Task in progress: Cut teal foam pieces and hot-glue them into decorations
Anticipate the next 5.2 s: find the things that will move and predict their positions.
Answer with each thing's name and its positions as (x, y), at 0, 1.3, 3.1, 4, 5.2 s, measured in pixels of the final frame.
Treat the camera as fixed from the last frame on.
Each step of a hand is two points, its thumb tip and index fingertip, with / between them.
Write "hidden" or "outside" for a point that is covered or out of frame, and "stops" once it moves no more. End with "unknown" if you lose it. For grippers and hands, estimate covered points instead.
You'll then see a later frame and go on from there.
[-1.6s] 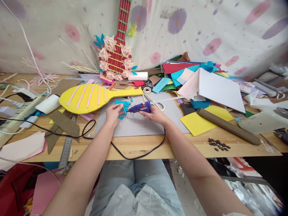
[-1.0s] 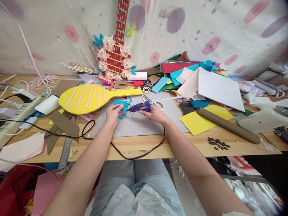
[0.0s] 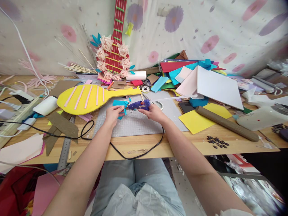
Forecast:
blue hot glue gun: (139, 105) (139, 105) hidden (166, 96) (166, 96)
left hand: (127, 105)/(124, 106) (127, 106)/(124, 107) (123, 102)/(121, 103) (121, 100)/(120, 103) (123, 102)/(121, 103)

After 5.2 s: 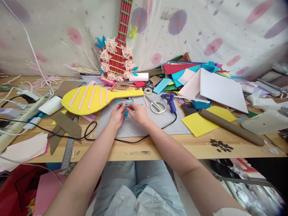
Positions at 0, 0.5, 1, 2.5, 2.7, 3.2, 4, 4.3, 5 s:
left hand: (127, 103)/(124, 104) (125, 102)/(124, 105) (125, 103)/(124, 104) (128, 106)/(125, 105) (129, 107)/(121, 105) (127, 106)/(117, 107) (130, 109)/(120, 106) (126, 105)/(117, 105) (130, 109)/(119, 107)
right hand: (127, 109)/(126, 108) (125, 110)/(125, 110) (127, 109)/(128, 110) (125, 111)/(127, 117) (125, 113)/(127, 118) (130, 106)/(135, 111) (125, 113)/(133, 109) stops

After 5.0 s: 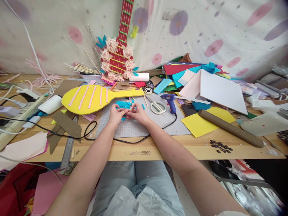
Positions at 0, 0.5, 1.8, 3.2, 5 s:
short stick wrapped in teal foam: (129, 108) (128, 109) (143, 106) stops
left hand: (130, 109)/(119, 107) (127, 106)/(118, 105) (115, 101)/(116, 107) (122, 106)/(117, 100) (127, 107)/(124, 107)
right hand: (125, 113)/(133, 108) (125, 114)/(131, 109) (149, 98)/(149, 104) (132, 109)/(131, 109) (129, 113)/(129, 113)

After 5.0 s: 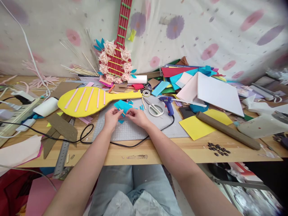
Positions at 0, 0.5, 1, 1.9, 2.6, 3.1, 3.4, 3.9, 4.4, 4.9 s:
blue hot glue gun: (167, 100) (167, 100) (167, 100) (143, 110) (143, 112) (143, 112) (142, 112) (143, 111) stops
short bare wooden stick: (125, 114) (131, 109) (110, 103) (125, 114) (126, 116) stops
left hand: (125, 110)/(121, 109) (117, 111)/(117, 106) (113, 104)/(108, 98) (127, 111)/(127, 108) (127, 112)/(126, 108) (128, 113)/(127, 109) stops
right hand: (126, 115)/(127, 115) (132, 112)/(129, 109) (168, 107)/(176, 108) (142, 115)/(144, 117) (142, 116)/(145, 120) (142, 116)/(146, 119) (142, 116)/(146, 119) (142, 115)/(146, 118) (141, 116)/(146, 119) (143, 113)/(147, 117)

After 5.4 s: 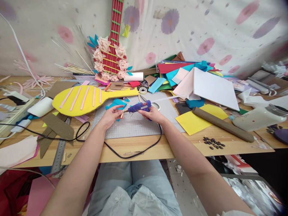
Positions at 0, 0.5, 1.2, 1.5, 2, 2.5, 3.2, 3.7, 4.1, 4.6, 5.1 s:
blue hot glue gun: (140, 107) (138, 110) (165, 97) stops
short bare wooden stick: (122, 114) (122, 114) (120, 110) (121, 110) (118, 108) (133, 102) (138, 101) (118, 108) stops
left hand: (125, 111)/(124, 106) (125, 110)/(123, 106) (121, 108)/(119, 105) (122, 106)/(120, 106) (118, 106)/(118, 106) (111, 104)/(112, 104) (114, 104)/(105, 99) (118, 105)/(118, 103) (117, 106)/(119, 104) (123, 110)/(121, 104) (121, 111)/(120, 104)
right hand: (138, 111)/(143, 114) (136, 115)/(141, 117) (161, 100)/(167, 100) (157, 112)/(164, 110) (117, 114)/(122, 102) (127, 107)/(134, 100) (132, 105)/(139, 98) (121, 114)/(117, 103) (121, 112)/(116, 102) (120, 112)/(115, 103) (123, 110)/(120, 98)

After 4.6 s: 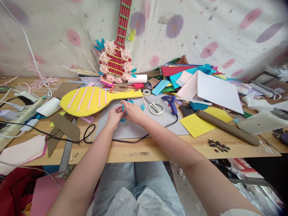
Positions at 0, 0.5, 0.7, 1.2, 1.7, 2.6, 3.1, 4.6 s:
teal foam sheet: (123, 108) (127, 106) (126, 107) (123, 102) (127, 104) stops
left hand: (129, 111)/(126, 105) (126, 112)/(125, 105) (124, 109)/(122, 103) (123, 108)/(117, 104) (125, 108)/(124, 105) (127, 107)/(125, 107) stops
right hand: (125, 113)/(120, 104) (128, 111)/(125, 100) (132, 106)/(135, 101) (122, 111)/(130, 107) (127, 110)/(137, 106) (130, 106)/(138, 103) (129, 107)/(136, 104) (129, 109)/(136, 103)

